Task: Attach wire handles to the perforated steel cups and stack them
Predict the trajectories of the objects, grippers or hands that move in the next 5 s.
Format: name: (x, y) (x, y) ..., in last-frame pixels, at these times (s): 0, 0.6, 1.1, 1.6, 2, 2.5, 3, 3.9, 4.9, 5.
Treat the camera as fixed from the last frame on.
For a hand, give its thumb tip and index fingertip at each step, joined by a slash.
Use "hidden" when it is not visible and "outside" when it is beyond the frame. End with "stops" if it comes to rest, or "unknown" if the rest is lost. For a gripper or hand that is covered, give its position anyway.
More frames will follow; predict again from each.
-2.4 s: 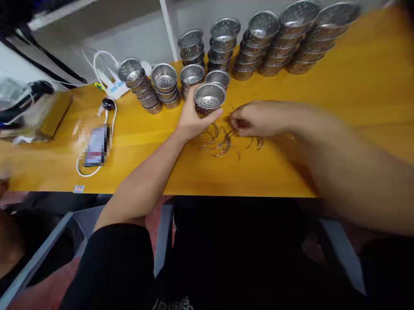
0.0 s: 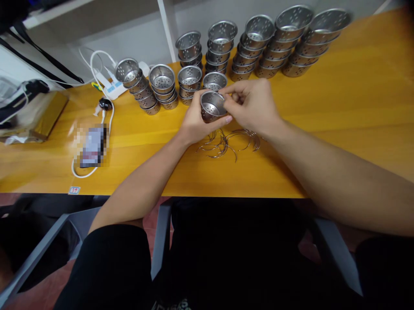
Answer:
perforated steel cup: (213, 106) (212, 106) (211, 106) (209, 106) (207, 102) (208, 102) (208, 102) (208, 101) (217, 79) (217, 80)
curved wire handle: (220, 98) (219, 97) (214, 107) (212, 111) (213, 99) (213, 100) (209, 105) (209, 105) hidden hidden
left hand: (228, 121)/(213, 90) (226, 122)/(213, 92) (220, 119)/(214, 94) (219, 118)/(213, 93) (216, 115)/(208, 90) (215, 115)/(205, 88) (215, 117)/(205, 87) (217, 110)/(206, 82) (213, 114)/(206, 91) (213, 115)/(207, 92)
right hand: (208, 102)/(207, 91) (207, 100)/(209, 94) (206, 107)/(224, 104) (209, 115)/(223, 110) (214, 98)/(214, 93) (215, 106)/(209, 105) (214, 115)/(207, 109) (209, 120)/(209, 112) (218, 92)/(218, 80) (220, 90)/(218, 83)

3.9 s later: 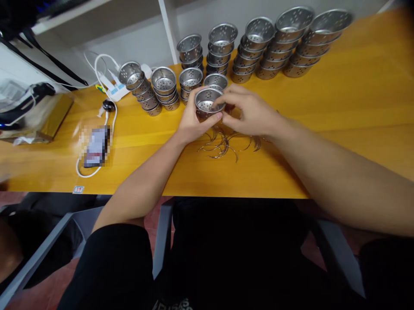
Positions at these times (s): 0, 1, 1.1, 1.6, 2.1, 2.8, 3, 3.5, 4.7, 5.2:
perforated steel cup: (209, 102) (218, 80) (218, 81) (219, 79) (219, 78) stops
left hand: (218, 111)/(208, 83) (214, 115)/(208, 92) (214, 115)/(208, 93) (214, 117)/(209, 95) (213, 115)/(206, 93) (213, 115)/(213, 109) (214, 116)/(215, 111) (213, 110)/(214, 106) (217, 117)/(218, 119) (218, 118)/(218, 119)
right hand: (210, 121)/(210, 112) (219, 93)/(219, 81) (221, 91)/(219, 84) (221, 90)/(223, 71) (216, 95)/(228, 75) (215, 100)/(226, 81) (223, 93)/(234, 79) (224, 93)/(234, 82) (181, 81)/(194, 59) (185, 81)/(193, 59)

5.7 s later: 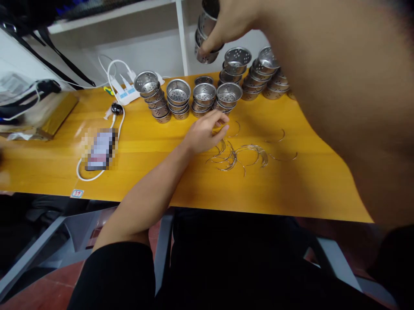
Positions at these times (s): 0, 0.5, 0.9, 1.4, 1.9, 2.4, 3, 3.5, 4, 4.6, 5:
perforated steel cup: (206, 53) (227, 127) (222, 122) (222, 119) (220, 119) (225, 120) (215, 117) (217, 115) (232, 134) (228, 130) (228, 125)
perforated steel cup: (210, 13) (258, 113) (295, 98) (303, 97) (317, 99) stops
perforated steel cup: (207, 33) (248, 120) (286, 105) (294, 110) (315, 111) stops
curved wire handle: (278, 139) (278, 139) (278, 139) (278, 139) (278, 139) (269, 136) (260, 113) (256, 112) (246, 118) (253, 117) (244, 118)
left hand: (226, 126)/(227, 123) (241, 146)/(236, 112) (230, 134)/(221, 109) (226, 131)/(218, 108) (225, 131)/(217, 108) (232, 135)/(223, 108) (229, 131)/(217, 104) (228, 128)/(218, 98) (241, 155)/(238, 127) (237, 146)/(232, 118) (237, 145)/(226, 112)
right hand: (196, 60)/(210, 25) (228, 130)/(229, 108) (266, 115)/(289, 86) (278, 104)/(298, 86) (286, 135)/(284, 137) (272, 144)/(279, 144) (253, 127)/(255, 121) (249, 114)/(250, 98) (251, 109)/(241, 105) (243, 117)/(245, 117) (233, 118)/(238, 116)

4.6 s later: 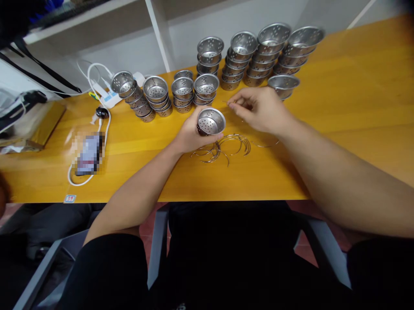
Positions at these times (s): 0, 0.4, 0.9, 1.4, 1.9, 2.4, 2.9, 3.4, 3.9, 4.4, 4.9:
perforated steel cup: (211, 123) (210, 119) (211, 120) (206, 120) (209, 121) (208, 119) (207, 119) (205, 115) (182, 78) (179, 72) (180, 80)
curved wire handle: (230, 108) (219, 110) (219, 113) (213, 118) (212, 122) (214, 116) (207, 122) (206, 116) hidden hidden hidden
left hand: (220, 138)/(213, 111) (221, 137)/(208, 105) (221, 140)/(209, 105) (218, 129)/(211, 112) (221, 135)/(212, 110) (218, 135)/(208, 106) (217, 136)/(208, 108) (215, 129)/(204, 102) (203, 93)/(184, 52) (183, 89)/(183, 54) (179, 94)/(179, 63)
right hand: (221, 109)/(226, 109) (210, 111)/(217, 109) (211, 113)/(217, 114) (210, 121)/(216, 120) (209, 129)/(220, 122) (212, 114)/(217, 116) (218, 130)/(203, 126) (210, 125)/(207, 105) (222, 112)/(214, 96) (223, 111)/(213, 97) (222, 111)/(213, 100)

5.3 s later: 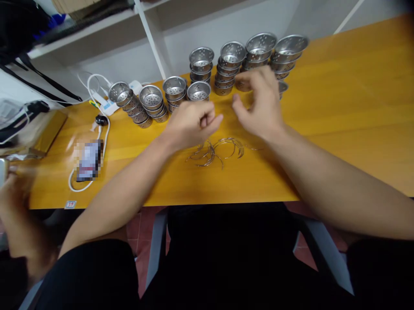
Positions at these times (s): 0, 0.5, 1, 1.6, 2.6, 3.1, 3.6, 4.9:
perforated steel cup: (283, 88) (269, 87) (228, 103) (191, 117) (192, 119) (190, 118) (191, 117) (202, 123)
curved wire handle: hidden hidden hidden hidden (228, 132) (222, 117) (224, 111) (213, 114)
left hand: (215, 119)/(202, 127) (195, 125)/(183, 134) (209, 138)/(203, 109) (202, 126)/(190, 108) (201, 130)/(189, 108) (202, 129)/(189, 104) (201, 128)/(189, 105) (214, 139)/(202, 108)
right hand: (229, 96)/(224, 78) (252, 95)/(270, 81) (214, 115)/(219, 87) (219, 128)/(215, 128) (234, 138)/(238, 137) (229, 118)/(220, 116) (213, 111)/(216, 111) (207, 115)/(209, 118)

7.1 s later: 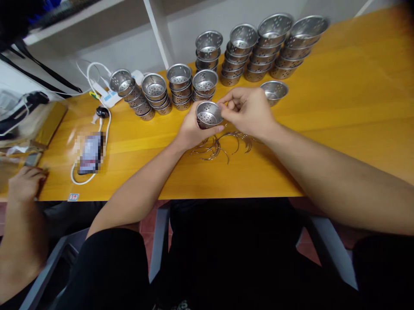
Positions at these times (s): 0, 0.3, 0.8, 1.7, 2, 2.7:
curved wire handle: (217, 108) (217, 109) (213, 112) (209, 117) (209, 113) (206, 116)
left hand: (221, 131)/(211, 104) (223, 135)/(211, 102) (218, 123)/(213, 114) (217, 129)/(210, 105) (217, 127)/(206, 101) (215, 126)/(207, 102)
right hand: (211, 111)/(216, 111) (210, 110)/(216, 109) (208, 112)/(215, 115) (206, 121)/(213, 111) (208, 119)/(212, 117) (211, 127)/(206, 122)

